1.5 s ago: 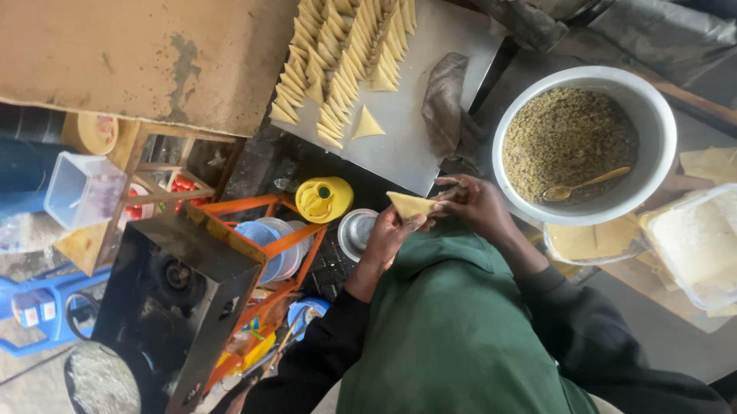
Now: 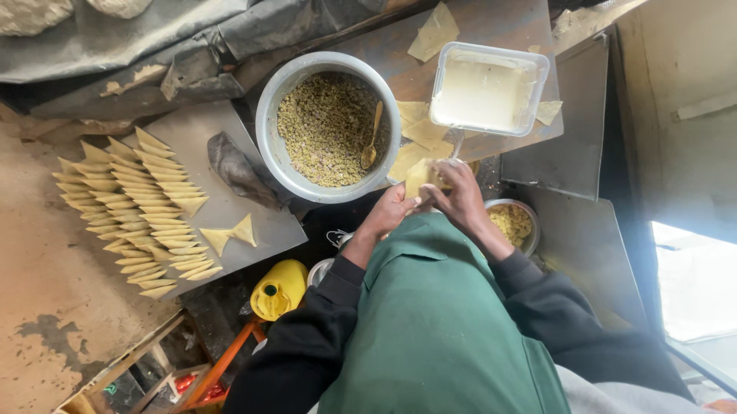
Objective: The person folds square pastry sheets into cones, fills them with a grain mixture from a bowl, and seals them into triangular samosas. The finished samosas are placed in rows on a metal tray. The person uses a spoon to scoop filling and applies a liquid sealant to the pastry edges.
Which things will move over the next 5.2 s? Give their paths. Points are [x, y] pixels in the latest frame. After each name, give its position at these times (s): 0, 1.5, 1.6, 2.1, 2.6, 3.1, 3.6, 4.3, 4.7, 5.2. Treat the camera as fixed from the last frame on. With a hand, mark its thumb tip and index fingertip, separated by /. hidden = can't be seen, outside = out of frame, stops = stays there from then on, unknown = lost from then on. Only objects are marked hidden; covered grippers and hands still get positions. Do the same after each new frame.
pastry sheet / samosa: [421, 181] [288, 214] [300, 195] [254, 185] [282, 179] [236, 178] [222, 206] [244, 236] [330, 189] [375, 182]
gold-colored spoon: [373, 137] [353, 162] [343, 162] [358, 135] [346, 140] [361, 146] [373, 150] stops
left hand: [422, 197]/[431, 187] [299, 215]/[287, 205] [315, 198]/[299, 188] [277, 188]/[258, 178] [299, 187]/[282, 174] [262, 192]/[231, 165] [253, 220]/[208, 198] [257, 227]/[264, 209] [319, 197]/[326, 174] [384, 185]/[373, 165]
right hand: [430, 190]/[434, 171] [346, 186]/[340, 184] [339, 189]/[323, 181] [360, 164]/[348, 159] [344, 175]/[328, 167] [303, 204]/[287, 200] [245, 218]/[231, 216] [246, 227]/[227, 224] [355, 192]/[355, 181] [490, 105]/[498, 81]

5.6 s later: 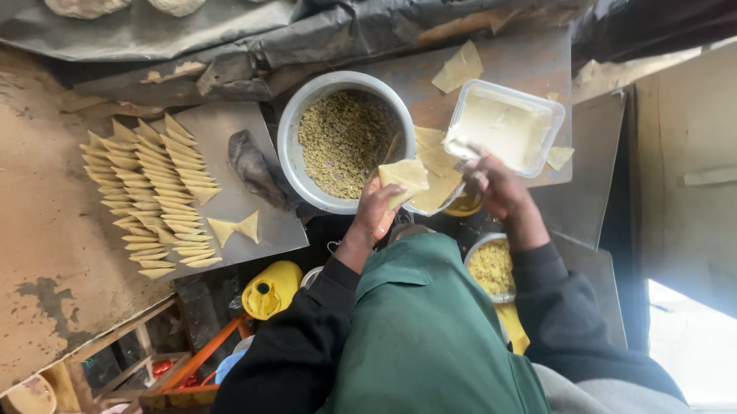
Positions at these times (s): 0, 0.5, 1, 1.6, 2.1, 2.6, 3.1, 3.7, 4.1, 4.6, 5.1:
pastry sheet / samosa: [403, 181] [369, 187] [338, 184] [337, 188] [343, 200] [348, 209] [301, 239] [276, 256] [253, 231] [241, 238] [241, 238]
pastry sheet / cone: hidden hidden hidden hidden hidden hidden hidden hidden hidden [436, 184] [438, 203]
left hand: [401, 185]/[405, 165] [351, 212]/[360, 195] [323, 219]/[325, 191] [323, 220]/[323, 195] [337, 227]/[327, 193] [317, 230]/[334, 208] [269, 276]/[273, 253] [259, 265]/[258, 264] [275, 230]/[245, 227] [397, 203]/[422, 209] [431, 221]/[447, 203]
right hand: [472, 161]/[460, 137] [400, 233]/[378, 202] [363, 206]/[336, 197] [351, 237]/[304, 213] [313, 222]/[299, 193] [325, 234]/[302, 194] [272, 269]/[256, 226] [292, 270]/[297, 237] [427, 198]/[432, 188] [450, 186]/[447, 178] [448, 206]/[454, 194]

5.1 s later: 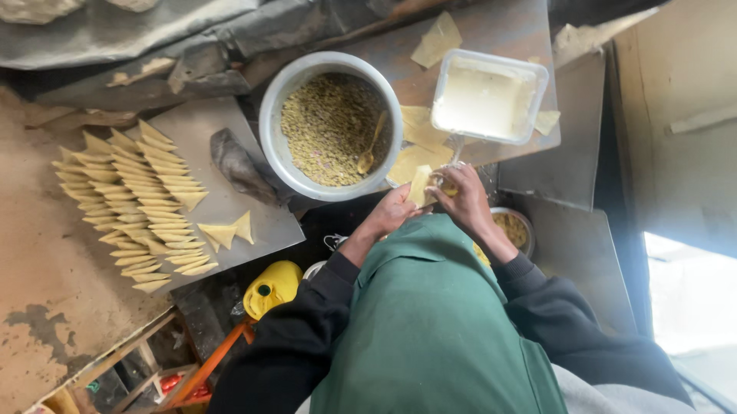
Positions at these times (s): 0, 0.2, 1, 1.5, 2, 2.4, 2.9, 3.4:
pastry sheet / cone: [424, 186] [393, 191] [254, 283] [262, 220] [294, 150] [243, 170] [194, 180] [184, 210]
gold-colored spoon: [371, 145] [371, 145] [353, 150] [332, 166] [296, 166] [342, 174] [315, 210] [270, 270]
left hand: [417, 204]/[432, 185] [395, 217]/[402, 196] [271, 264]/[248, 266] [279, 213]/[258, 211] [320, 161]/[299, 142] [272, 175]/[255, 157] [237, 185]/[192, 159] [235, 206]/[211, 187]
right hand: [434, 189]/[439, 176] [400, 200]/[400, 190] [359, 143]/[359, 140] [342, 169]/[335, 165] [333, 173]/[312, 166] [350, 179]/[333, 177] [226, 221]/[193, 220] [187, 239]/[155, 238]

